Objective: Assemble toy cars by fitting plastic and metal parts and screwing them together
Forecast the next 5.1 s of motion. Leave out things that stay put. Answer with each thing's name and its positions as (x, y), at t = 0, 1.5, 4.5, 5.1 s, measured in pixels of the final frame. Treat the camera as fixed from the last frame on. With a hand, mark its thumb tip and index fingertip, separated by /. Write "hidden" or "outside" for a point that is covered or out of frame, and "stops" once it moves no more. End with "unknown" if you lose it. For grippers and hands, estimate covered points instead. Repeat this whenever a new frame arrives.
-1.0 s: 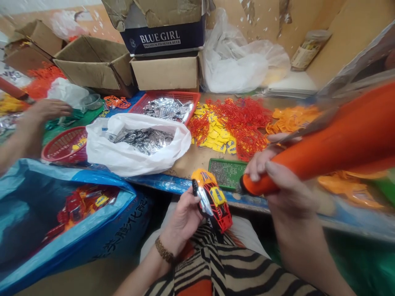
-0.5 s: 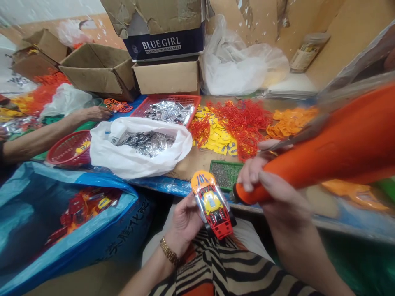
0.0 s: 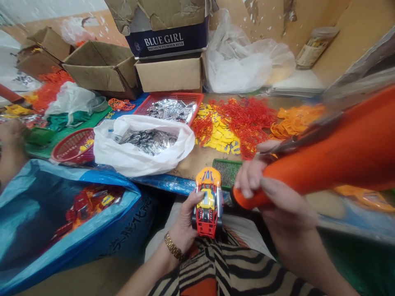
orange, red and yellow toy car body: (208, 202) (206, 210) (140, 218) (45, 210)
black toy car base with white markings: (207, 217) (205, 223) (141, 243) (112, 256)
right hand: (254, 176)/(264, 157) (265, 177)/(274, 160) (144, 232)/(135, 204) (47, 223)/(65, 200)

